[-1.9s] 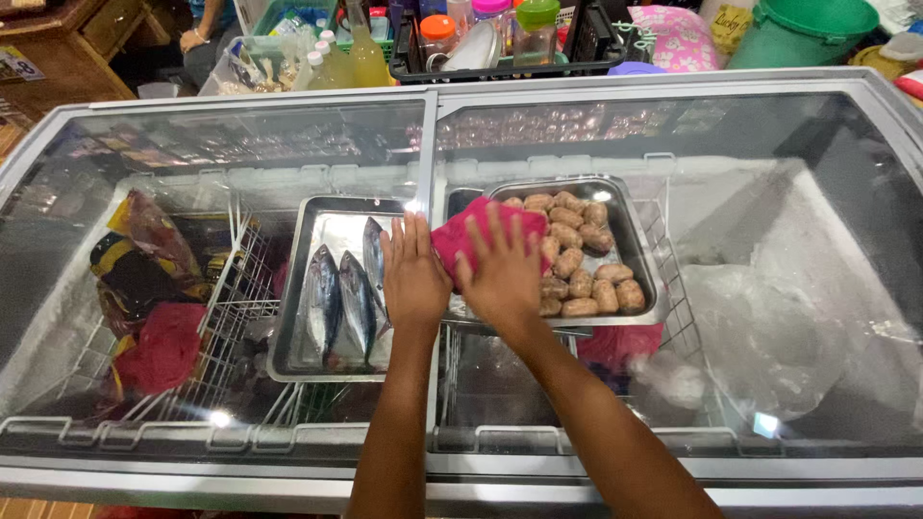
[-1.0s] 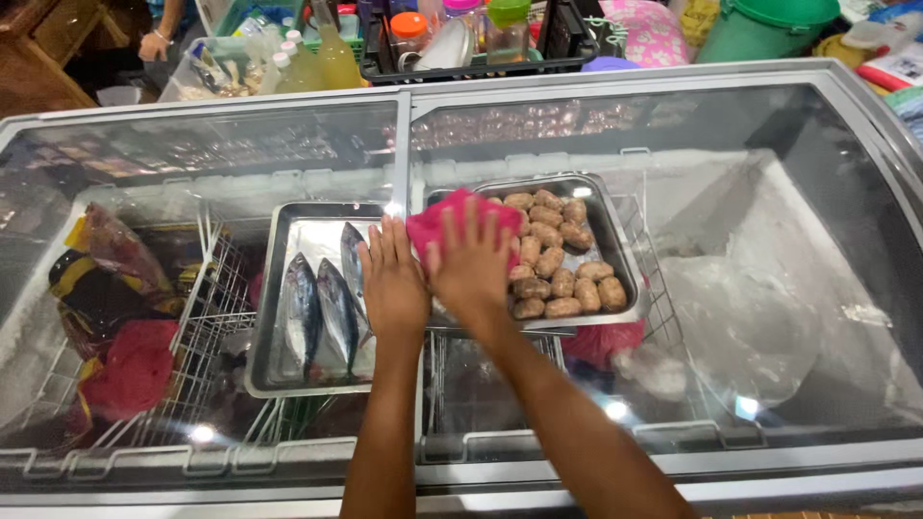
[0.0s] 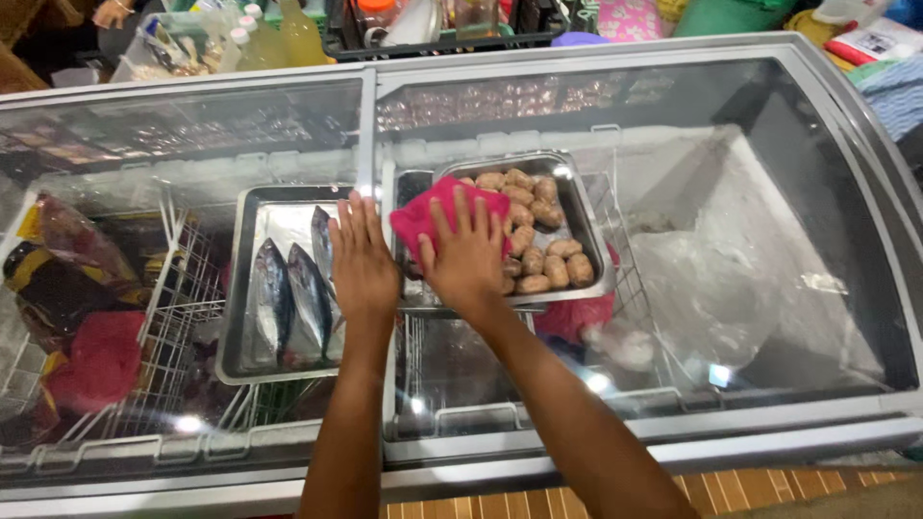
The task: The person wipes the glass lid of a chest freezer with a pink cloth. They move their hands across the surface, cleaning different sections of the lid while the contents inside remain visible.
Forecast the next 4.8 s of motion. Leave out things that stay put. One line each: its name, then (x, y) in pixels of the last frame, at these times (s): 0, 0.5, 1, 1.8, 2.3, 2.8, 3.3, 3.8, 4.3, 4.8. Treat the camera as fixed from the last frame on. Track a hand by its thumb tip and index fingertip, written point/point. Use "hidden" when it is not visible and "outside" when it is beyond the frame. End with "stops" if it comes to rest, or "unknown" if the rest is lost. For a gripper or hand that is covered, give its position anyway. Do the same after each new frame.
pink cleaning cloth: (448, 219) (638, 163) (433, 171) (419, 105) (576, 79) (497, 158) (588, 197) (562, 236) (575, 285) (456, 352)
left hand: (376, 237)/(365, 196) (378, 242)/(367, 193) (395, 212)/(376, 174) (389, 124)/(373, 101) (386, 122)/(373, 99) (395, 187)/(386, 150) (374, 258)/(364, 214) (378, 260)/(358, 219) (373, 260)/(359, 222) (390, 288)/(378, 251)
right hand: (425, 237)/(438, 197) (613, 160)/(629, 135) (405, 178)/(410, 143) (394, 112)/(398, 90) (566, 73)/(565, 56) (478, 165)/(484, 139) (570, 198)/(574, 176) (524, 239)/(538, 211) (559, 294)/(574, 265) (438, 372)/(449, 338)

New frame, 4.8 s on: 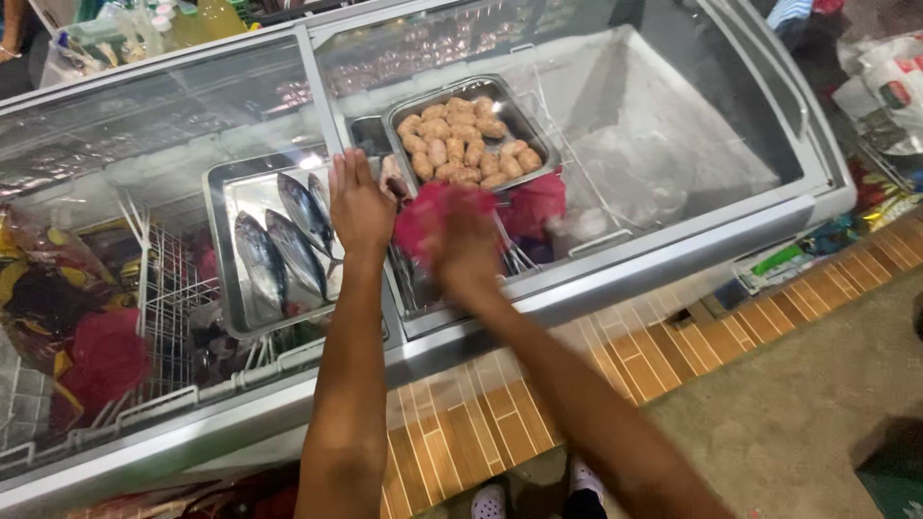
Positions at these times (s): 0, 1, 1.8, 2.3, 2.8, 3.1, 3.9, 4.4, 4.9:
pink cleaning cloth: (444, 225) (742, 171) (697, 96) (626, 73) outside (568, 5) outside (754, 6) (845, 99)
left hand: (375, 184)/(357, 151) (573, 148)/(551, 116) (602, 107)/(573, 78) (587, 64)/(559, 38) (559, 34)/(530, 13) (562, 7)/outside (617, 13)/outside (665, 63)/(638, 32) (734, 185)/(723, 144)
right hand: (433, 245)/(436, 215) (718, 169)/(740, 141) (680, 110)/(681, 84) (613, 81)/(614, 53) outside (562, 12)/outside outside (751, 10)/outside (836, 111)/(846, 78)

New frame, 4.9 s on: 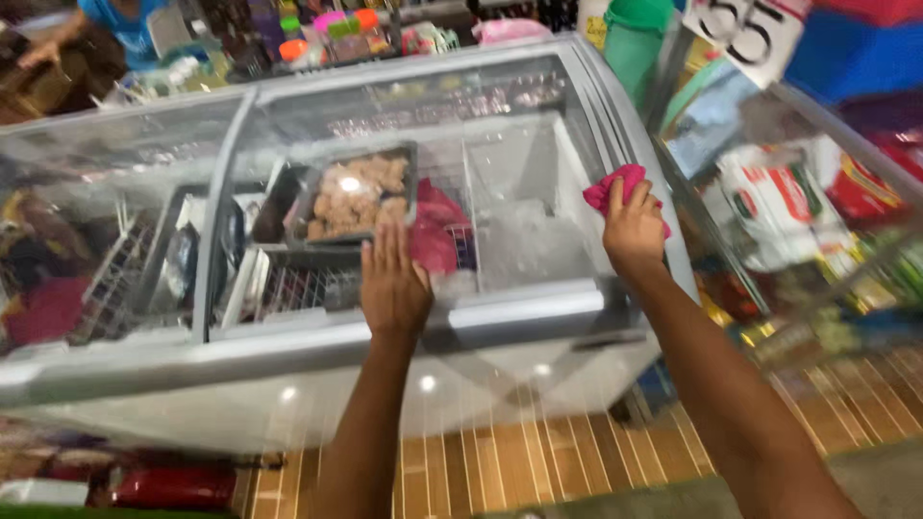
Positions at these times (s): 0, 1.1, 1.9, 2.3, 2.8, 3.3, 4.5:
pink cleaning cloth: (625, 200) (666, 265) (646, 184) (523, 301) (400, 327) (294, 324) (223, 185)
left hand: (418, 260)/(398, 220) (513, 254)/(491, 217) (482, 205)/(455, 183) (424, 232)/(393, 219) (296, 311)/(260, 307) (216, 311)/(185, 311) (216, 170)/(202, 149)
right hand: (617, 211)/(623, 179) (634, 264)/(658, 229) (624, 189)/(621, 159) (514, 313)/(487, 296) (384, 350)/(366, 336) (253, 350)/(222, 312) (196, 186)/(196, 154)

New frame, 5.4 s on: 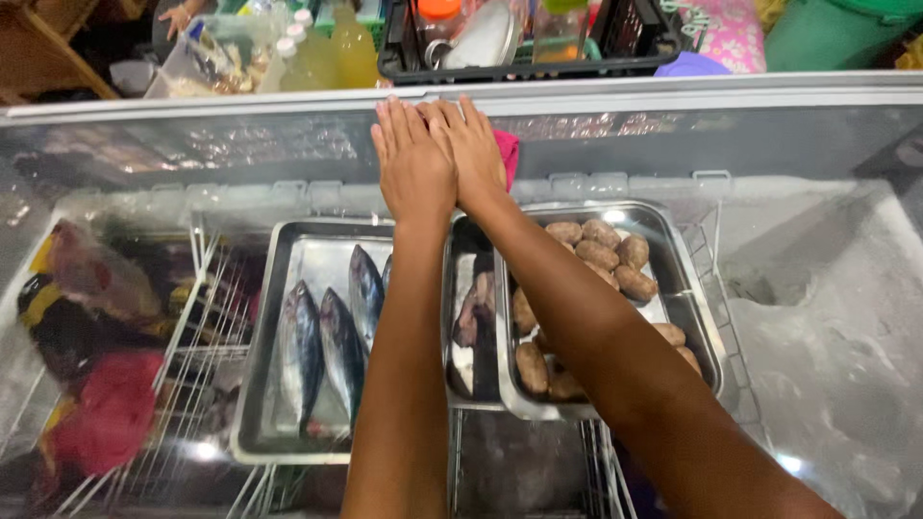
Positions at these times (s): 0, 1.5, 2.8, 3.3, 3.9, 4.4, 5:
pink cleaning cloth: (483, 156) (831, 141) outside outside (501, 390) (817, 374) (531, 437)
left hand: (437, 119)/(405, 100) (471, 109)/(438, 92) (444, 446)/(420, 401) (440, 489)/(419, 444) (449, 459)/(413, 418) (458, 394)/(424, 353) (454, 400)/(426, 350)
right hand: (425, 137)/(421, 104) (814, 130)/(820, 124) outside outside/(468, 508) (461, 380)/(454, 358) (782, 343)/(769, 328) (502, 431)/(494, 396)

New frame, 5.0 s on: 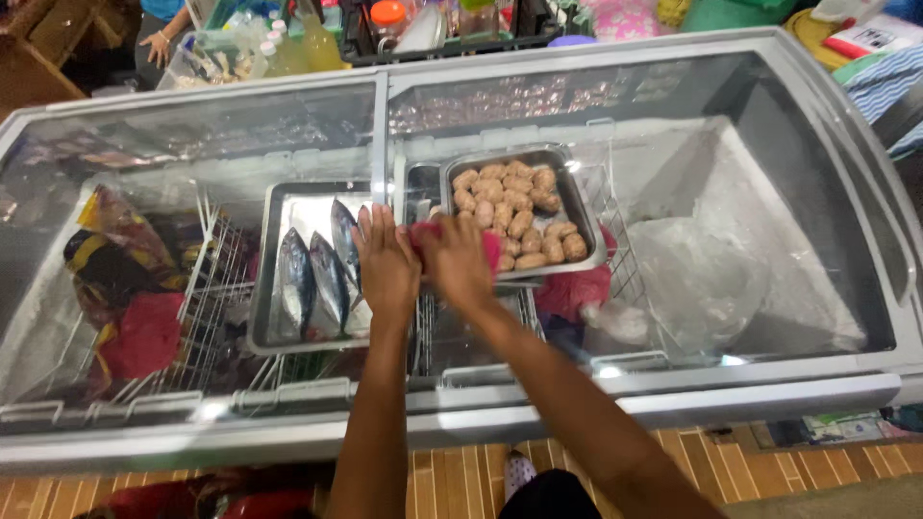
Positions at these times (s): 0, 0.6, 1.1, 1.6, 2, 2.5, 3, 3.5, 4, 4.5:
pink cleaning cloth: (453, 248) (622, 215) (499, 229) (503, 211) (504, 209) (500, 207) (496, 209) (493, 213) (482, 219) (474, 224)
right hand: (434, 245)/(427, 224) (601, 199)/(603, 188) (477, 219)/(477, 208) (481, 198)/(481, 180) (483, 198)/(480, 181) (478, 197)/(477, 181) (476, 197)/(474, 183) (470, 201)/(468, 186) (459, 207)/(457, 193) (450, 211)/(449, 195)

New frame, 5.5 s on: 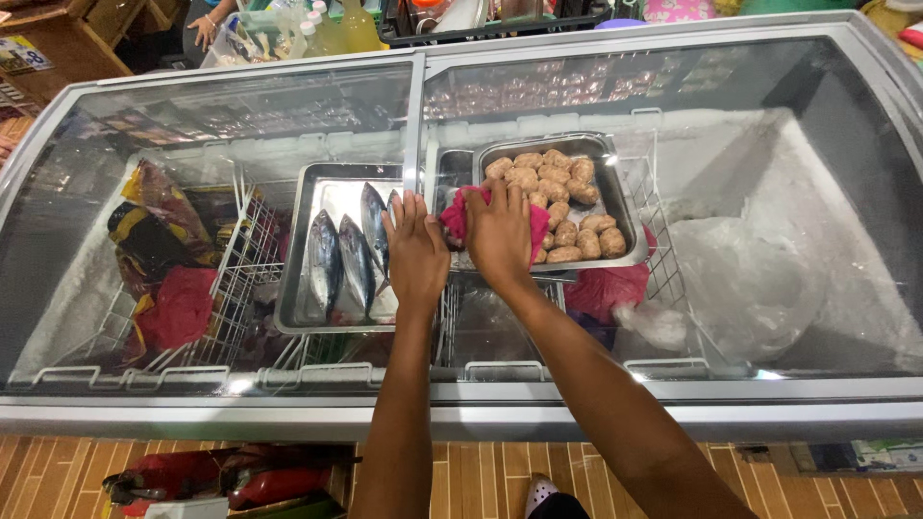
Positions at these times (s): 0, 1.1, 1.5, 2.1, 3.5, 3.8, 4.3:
pink cleaning cloth: (493, 221) (632, 258) (655, 279) (667, 264) outside outside outside
left hand: (430, 217)/(417, 197) (440, 233)/(427, 213) (461, 234)/(447, 215) (546, 224)/(514, 202) (790, 283)/(749, 255) (806, 296)/(765, 267) (812, 326)/(778, 293)
right hand: (468, 206)/(467, 193) (603, 226)/(609, 220) (642, 260)/(642, 248) (657, 248)/(656, 234) outside outside outside

